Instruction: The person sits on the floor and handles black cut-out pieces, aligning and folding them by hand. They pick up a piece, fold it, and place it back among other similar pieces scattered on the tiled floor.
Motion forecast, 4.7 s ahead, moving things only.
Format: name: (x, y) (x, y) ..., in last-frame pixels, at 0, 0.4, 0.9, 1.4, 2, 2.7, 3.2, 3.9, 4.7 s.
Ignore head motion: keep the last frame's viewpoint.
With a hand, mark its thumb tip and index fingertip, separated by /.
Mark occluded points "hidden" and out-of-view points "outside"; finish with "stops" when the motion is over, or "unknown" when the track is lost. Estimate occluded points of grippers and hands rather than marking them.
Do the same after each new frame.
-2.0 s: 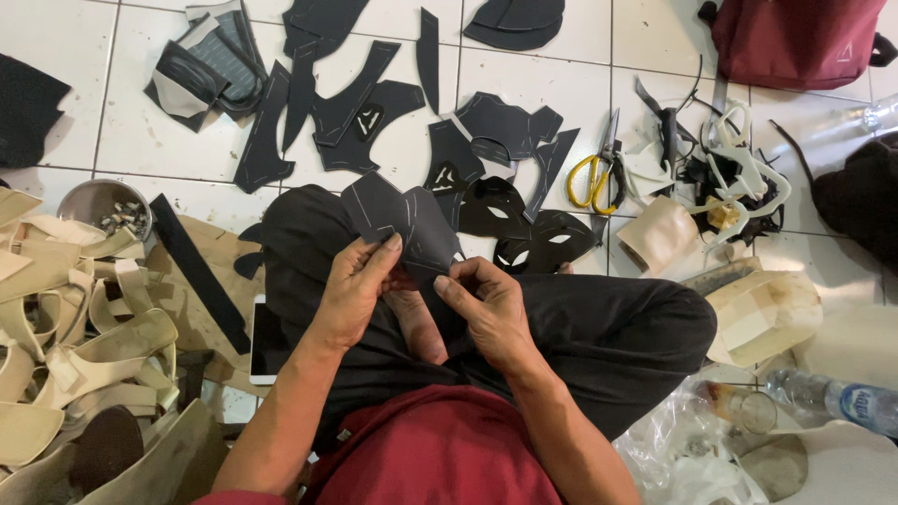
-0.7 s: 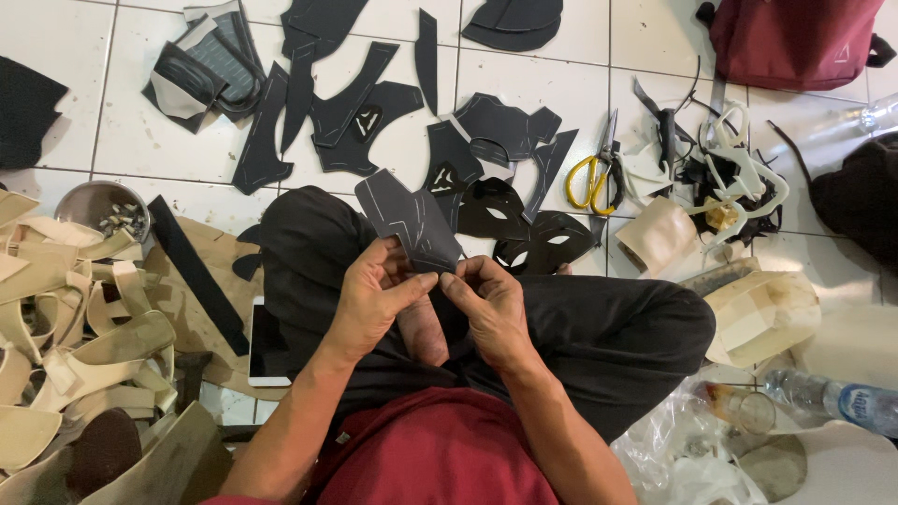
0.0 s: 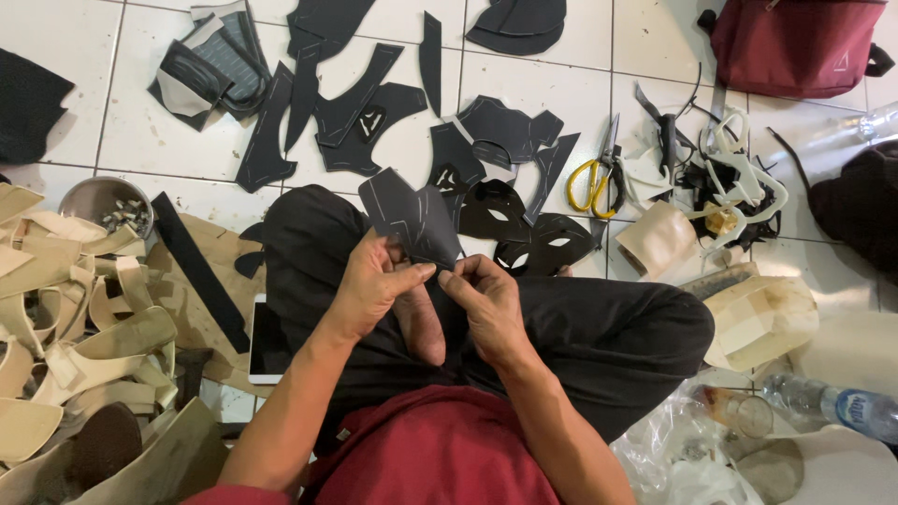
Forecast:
left hand: (437, 271)/(427, 231) (388, 210)/(400, 206) (391, 217)/(405, 206) (438, 260)/(419, 212) (432, 262)/(414, 213) (433, 261)/(417, 210) (435, 261)/(419, 210) (449, 271)/(439, 239) (425, 299)/(422, 257)
right hand: (443, 274)/(452, 276) (441, 272)/(453, 276) (446, 269)/(457, 273) (442, 274)/(450, 266) (438, 280)/(443, 266) (438, 273)/(442, 268) (445, 270)/(449, 270) (456, 264)/(462, 270) (508, 259)/(497, 251)

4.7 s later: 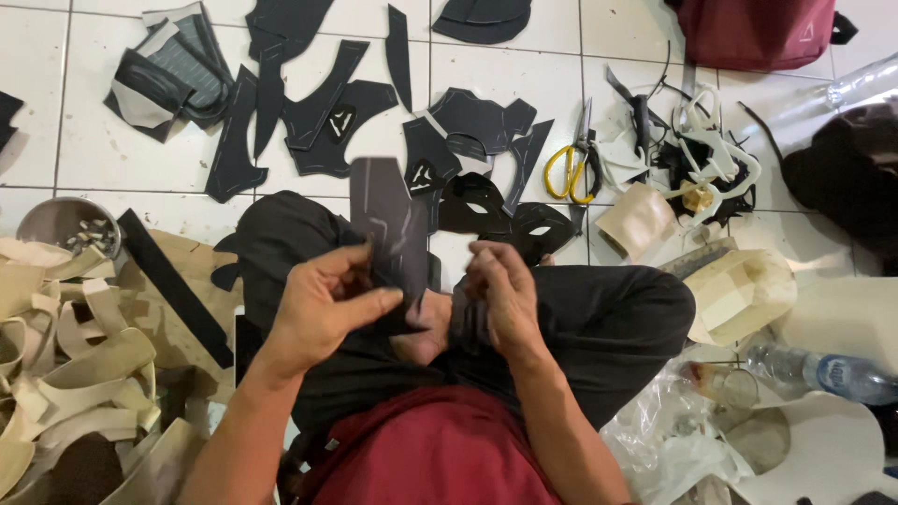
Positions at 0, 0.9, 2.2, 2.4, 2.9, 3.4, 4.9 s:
black cut-out shoe upper piece with white markings: (393, 241) (410, 162) (427, 142) stops
left hand: (400, 303)/(395, 259) (349, 194)/(360, 147) (388, 156)/(373, 134) (381, 177)/(361, 156) (381, 160)/(373, 156) (381, 162)/(379, 152) (382, 156)/(379, 150)
right hand: (486, 254)/(474, 247) (433, 217)/(427, 215) (448, 183)/(453, 181) (451, 181)/(458, 176) stops

